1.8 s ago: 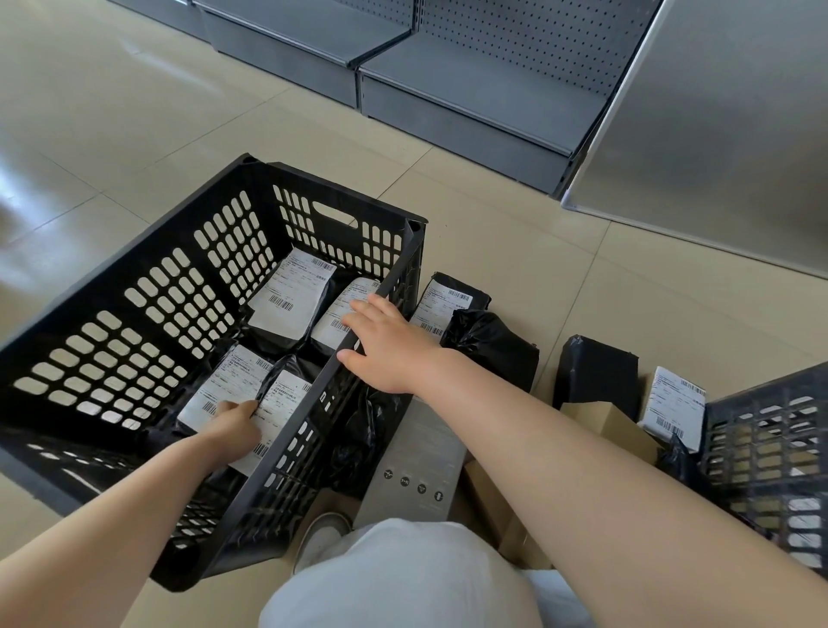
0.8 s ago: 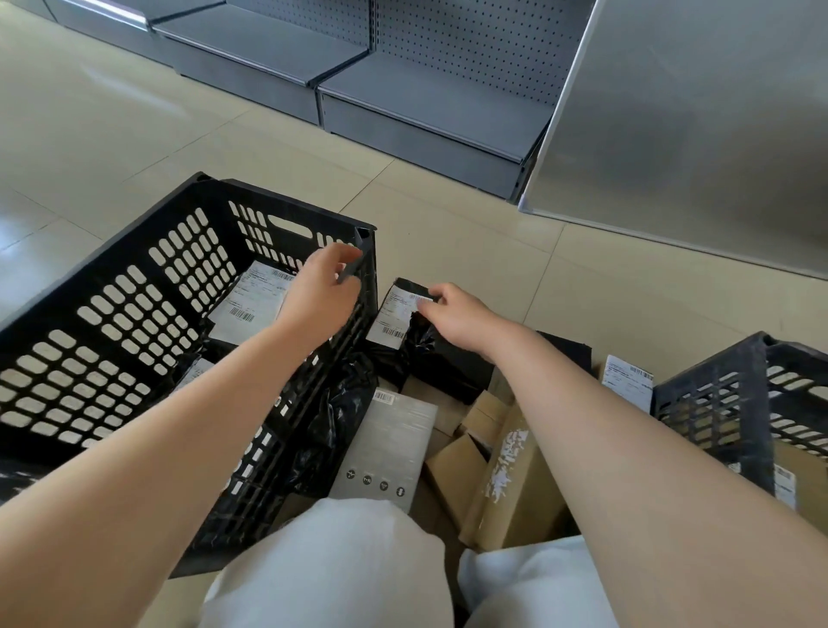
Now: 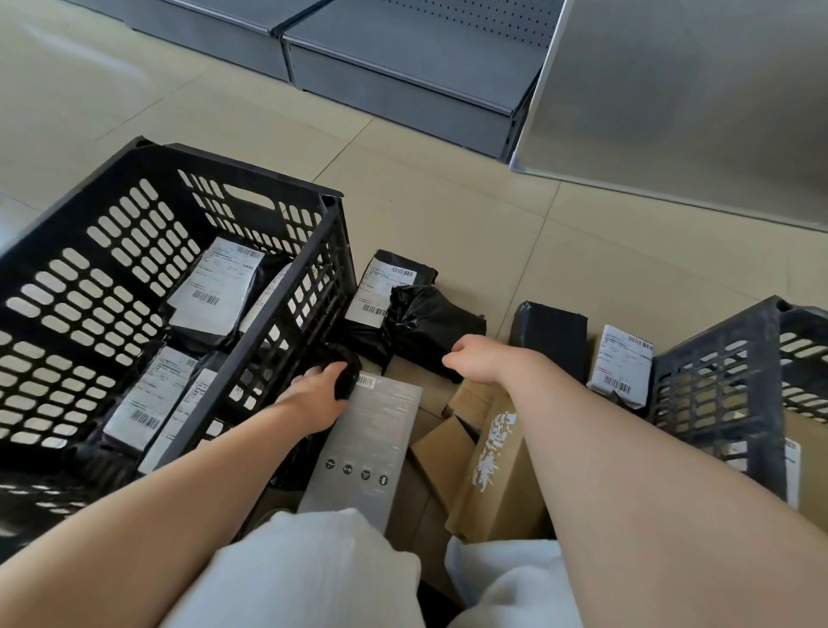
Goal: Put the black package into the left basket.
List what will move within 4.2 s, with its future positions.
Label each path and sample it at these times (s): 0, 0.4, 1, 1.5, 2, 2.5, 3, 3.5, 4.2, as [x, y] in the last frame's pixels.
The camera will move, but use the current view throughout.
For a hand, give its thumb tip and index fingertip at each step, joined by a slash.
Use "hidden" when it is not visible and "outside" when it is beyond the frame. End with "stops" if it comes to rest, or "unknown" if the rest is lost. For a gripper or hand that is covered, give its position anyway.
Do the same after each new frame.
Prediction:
black plastic package with white label: [317, 414] [310, 432] [316, 402] [354, 367] [393, 371] [410, 332] [411, 298] [348, 251] [124, 296]
left hand: [344, 402]/[341, 361] [312, 413]/[313, 399] [305, 366]/[307, 372] [313, 318]/[317, 323] [333, 329]/[341, 323] [370, 338]/[367, 315] [379, 338]/[373, 297] [317, 293]/[301, 261] [92, 323]/[86, 308]
right hand: [450, 356]/[455, 363] [454, 364]/[458, 371] [455, 360]/[461, 364] [445, 344]/[453, 342] [428, 331]/[428, 343] [439, 298]/[445, 311] [452, 262]/[445, 275] [416, 207]/[398, 231] [261, 317]/[270, 280]

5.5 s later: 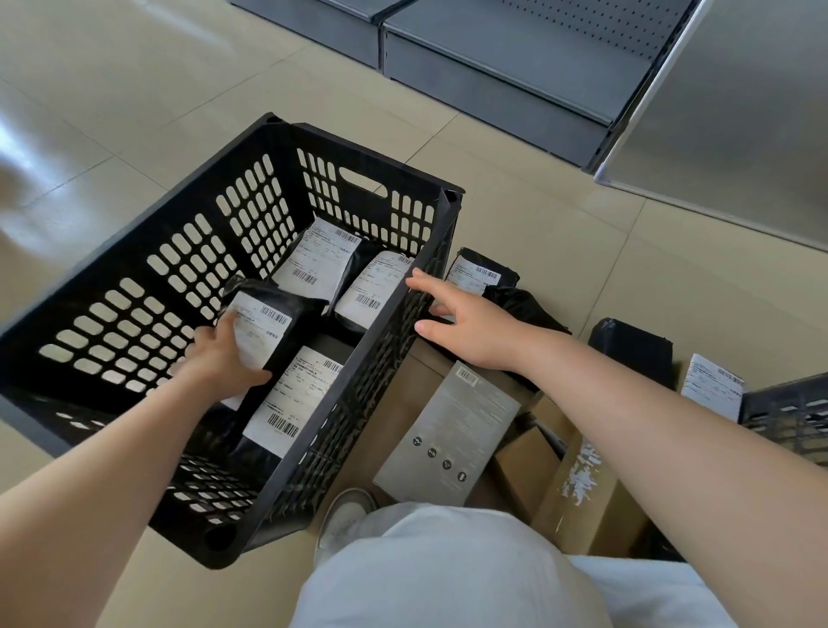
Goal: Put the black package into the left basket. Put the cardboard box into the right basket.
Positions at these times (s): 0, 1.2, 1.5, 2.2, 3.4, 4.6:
black plastic package with white label: [256, 339] [250, 361] [241, 361] stops
large brown cardboard box: [593, 499] [593, 499] [593, 499] [593, 499] [600, 460] [598, 352]
left hand: [272, 378]/[230, 308] [276, 346]/[241, 315] [338, 295]/[311, 263] [527, 350]/[538, 304] [624, 470]/[558, 399] [582, 296]/[533, 291]
right hand: [417, 326]/[404, 280] [417, 320]/[405, 277] [443, 324]/[446, 281] [620, 391]/[630, 359] [618, 395]/[635, 363] [699, 361]/[708, 369]

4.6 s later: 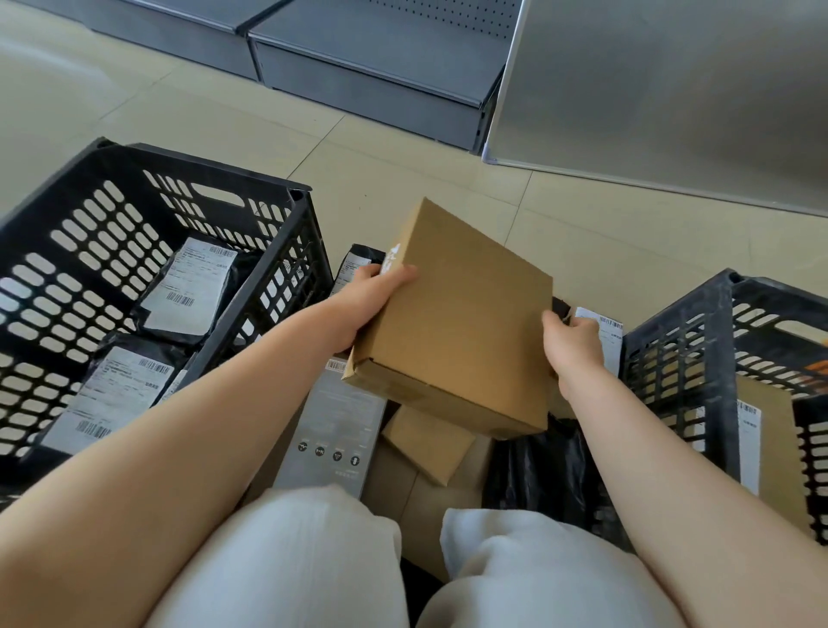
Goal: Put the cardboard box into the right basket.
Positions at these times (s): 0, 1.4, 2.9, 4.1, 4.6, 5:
large brown cardboard box: [455, 321] [435, 291] [454, 291] [756, 242] outside outside
left hand: [418, 271]/[389, 275] [329, 288]/[352, 295] [369, 292]/[330, 275] [663, 238]/[607, 211] [810, 426]/[749, 355] [738, 464]/[730, 376]
right hand: [549, 312]/[561, 318] [521, 302]/[507, 286] [553, 297]/[538, 317] outside outside outside

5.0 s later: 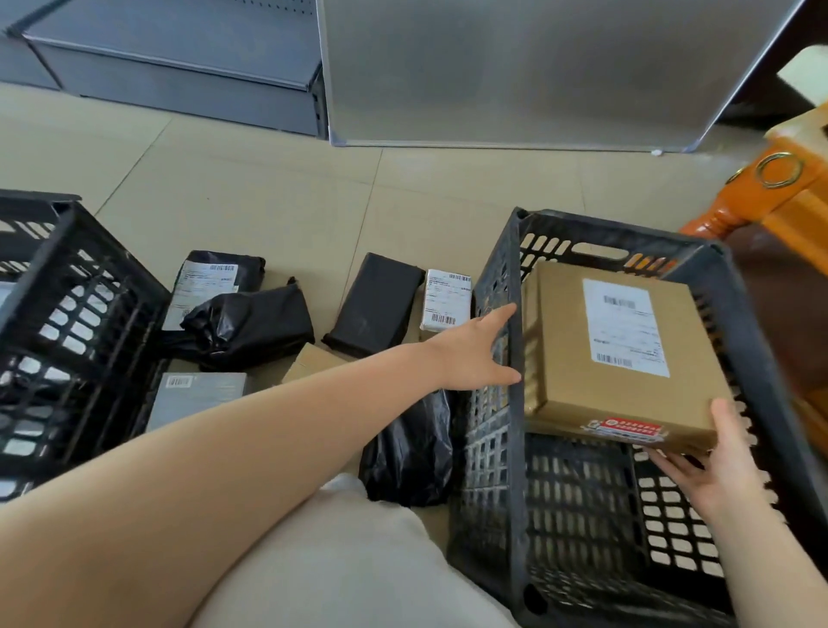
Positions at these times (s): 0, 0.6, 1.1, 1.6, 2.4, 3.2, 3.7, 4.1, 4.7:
large brown cardboard box: [621, 352] [588, 348] [588, 351] [591, 345] [582, 341] stops
gray product box: [194, 399] [194, 399] [194, 399] [194, 399] [194, 399] [194, 399] [163, 455] [167, 454] [172, 446]
left hand: [518, 376]/[511, 301] [520, 377]/[510, 302] [520, 378]/[512, 303] [518, 377]/[512, 303] [419, 298]/[412, 254] [216, 373]/[207, 338] [240, 428]/[186, 379] [244, 431]/[184, 381] [237, 437]/[195, 374]
right hand: [731, 398]/[708, 409] [630, 385]/[643, 411] [624, 394]/[651, 420] [634, 395]/[664, 415] [593, 288]/[642, 287] [376, 342]/[397, 315] [358, 362]/[377, 338] [357, 371]/[375, 347] [365, 374]/[377, 348]

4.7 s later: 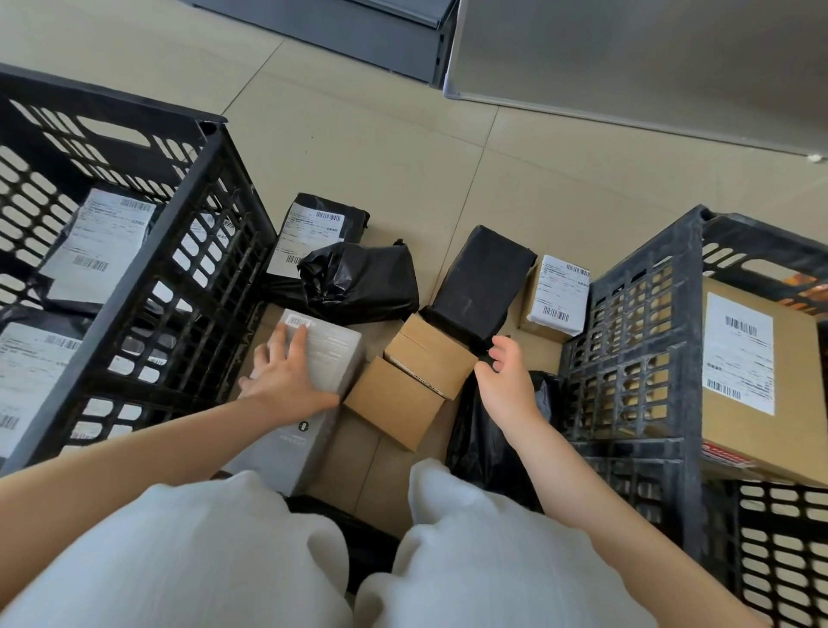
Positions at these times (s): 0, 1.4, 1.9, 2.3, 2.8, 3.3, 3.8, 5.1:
gray product box: [294, 404] [364, 320] [372, 329] [357, 342] [369, 332] [389, 330] [484, 314] outside
left hand: [339, 400]/[302, 327] [368, 286]/[302, 256] [293, 224]/[291, 233] [314, 246]/[294, 268] [290, 289]/[299, 276] [301, 310]/[313, 283] [388, 248]/[373, 269] [672, 431]/[716, 384]
right hand: [482, 362]/[494, 335] [410, 348]/[391, 351] [425, 361]/[423, 327] [420, 366]/[423, 323] [462, 332]/[481, 316] [467, 338]/[468, 335] [568, 306]/[568, 291] outside

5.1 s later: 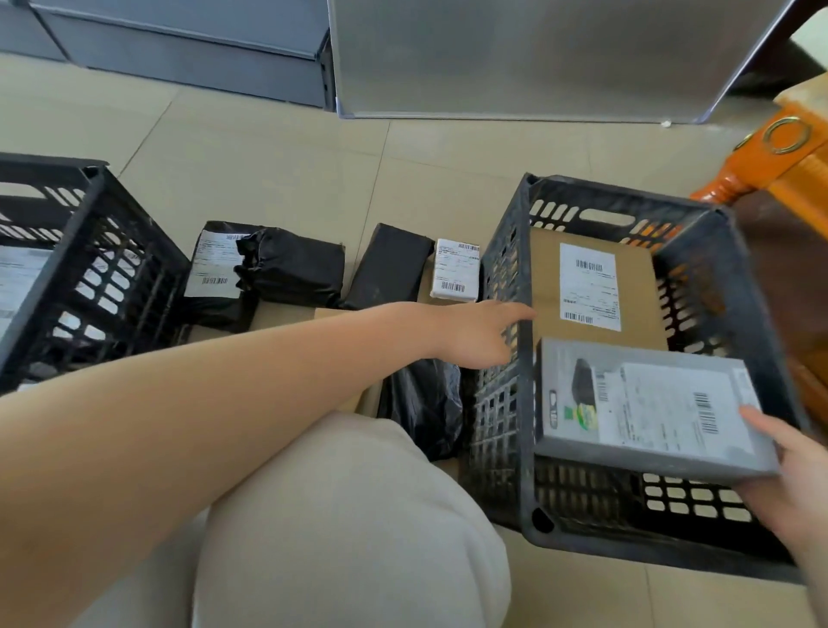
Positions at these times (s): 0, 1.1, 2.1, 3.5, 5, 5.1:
gray product box: [651, 408] [577, 426] [583, 418] stops
left hand: [493, 344]/[530, 304] [511, 381]/[529, 346] [500, 353]/[509, 322] [263, 339]/[268, 307] [277, 370]/[267, 381] [276, 371]/[272, 379]
right hand: [742, 407]/[726, 398] [587, 448]/[598, 446] [538, 422]/[534, 449] [378, 352]/[394, 337] [339, 391]/[352, 378] [334, 383]/[345, 380]

